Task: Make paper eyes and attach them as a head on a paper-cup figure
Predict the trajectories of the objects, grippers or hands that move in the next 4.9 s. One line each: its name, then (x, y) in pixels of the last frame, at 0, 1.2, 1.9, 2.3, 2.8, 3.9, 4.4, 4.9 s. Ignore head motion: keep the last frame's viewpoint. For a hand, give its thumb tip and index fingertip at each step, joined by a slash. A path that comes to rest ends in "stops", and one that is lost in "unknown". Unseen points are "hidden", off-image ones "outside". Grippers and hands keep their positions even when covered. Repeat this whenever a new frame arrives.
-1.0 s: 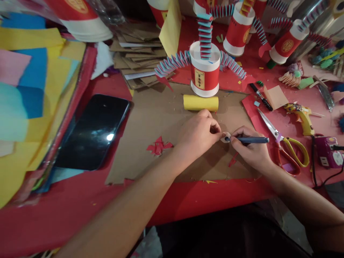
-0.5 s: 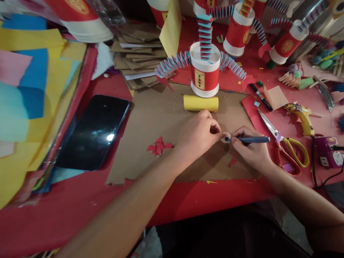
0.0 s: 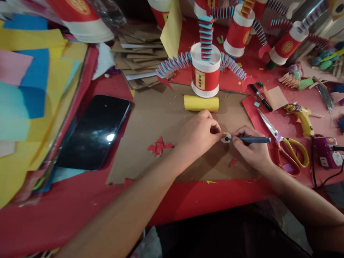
blue-grey marker pen: (251, 140) (255, 137) (260, 133) (251, 136) (248, 137) (249, 137) stops
right hand: (233, 138)/(234, 142) (237, 135)/(238, 140) (239, 131)/(241, 136) (233, 134)/(233, 138) (229, 135)/(230, 140) (231, 134)/(232, 138) (234, 134)/(234, 139) (234, 135)/(235, 140)

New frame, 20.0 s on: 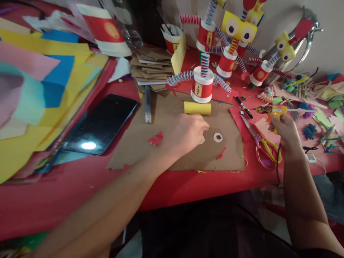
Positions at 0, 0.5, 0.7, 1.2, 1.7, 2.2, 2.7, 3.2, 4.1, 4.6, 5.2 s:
round paper eye: (218, 137) (218, 137) (218, 138) (218, 139) (223, 139) (231, 127) (228, 123) (226, 127) (222, 123) (222, 121) (220, 119)
yellow paper tube: (197, 108) (197, 108) (197, 108) (197, 108) (197, 108) (197, 108) (203, 115) (206, 122) (213, 121) (213, 119) (220, 115)
yellow hot glue gun: (275, 112) (269, 121) stops
left hand: (201, 127)/(205, 133) (207, 128)/(209, 129) (211, 131)/(213, 132) (213, 134)/(214, 136) (220, 136)/(219, 136) (190, 114)/(190, 104) (195, 118)/(198, 108) (205, 121)/(202, 115) (213, 121)/(208, 117) (213, 119)/(208, 116) (211, 118)/(215, 112)
right hand: (267, 114)/(271, 119) (245, 137)/(240, 137) (234, 145)/(225, 146) (231, 146)/(223, 145) (231, 142)/(223, 145) (236, 126)/(232, 131) (230, 124)/(231, 125) (225, 127)/(227, 129) (222, 124)/(224, 125) (223, 122)/(224, 124) (221, 121)/(222, 123)

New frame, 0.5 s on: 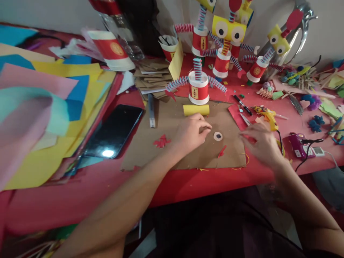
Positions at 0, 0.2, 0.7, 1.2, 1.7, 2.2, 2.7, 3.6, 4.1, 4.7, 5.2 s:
round paper eye: (218, 136) (218, 137) (218, 138) (221, 137) (228, 125) (225, 122) (223, 126) (219, 122) (219, 120) stops
yellow paper tube: (196, 110) (196, 110) (196, 110) (196, 110) (197, 110) (203, 116) (205, 122) (211, 121) (211, 119) (217, 114) (216, 115)
left hand: (207, 129)/(209, 129) (211, 131)/(214, 132) (213, 134)/(215, 135) (219, 135)/(218, 135) (190, 116)/(190, 107) (195, 120)/(197, 110) (203, 121)/(201, 116) (210, 121)/(206, 118) (210, 119)/(205, 116) (208, 118)/(212, 113) (206, 117)/(209, 112)
right hand: (244, 134)/(240, 135) (234, 143)/(225, 144) (231, 144)/(223, 143) (230, 140)/(222, 143) (233, 124)/(230, 129) (227, 122)/(229, 123) (222, 126)/(226, 127) (219, 123)/(222, 124) (220, 121)/(222, 123) stops

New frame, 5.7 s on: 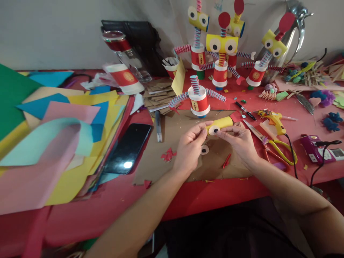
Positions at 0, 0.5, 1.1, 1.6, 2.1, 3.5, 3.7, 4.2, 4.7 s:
round paper eye: (214, 130) (213, 131) (210, 130) (209, 132) (209, 130) (193, 127) (194, 127) (206, 132) (206, 132)
round paper eye: (204, 150) (204, 150) (204, 150) (204, 150) (204, 150) (204, 150) (204, 153) (220, 130) (220, 131)
yellow paper tube: (219, 124) (218, 124) (217, 127) (216, 129) (216, 128) (201, 124) (202, 125) (212, 130) (213, 130)
left hand: (210, 129)/(214, 124) (213, 129)/(211, 122) (211, 128)/(208, 121) (212, 134)/(208, 122) (211, 135)/(209, 121) (186, 109)/(195, 120) (188, 109)/(197, 120) (203, 118)/(207, 125) (209, 122)/(208, 126)
right hand: (215, 131)/(217, 132) (213, 132)/(216, 133) (223, 124)/(223, 131) (222, 127)/(223, 134) (221, 127)/(223, 133) (209, 146)/(208, 141) (206, 152)/(206, 153) (220, 132)/(222, 126) (222, 131)/(220, 123)

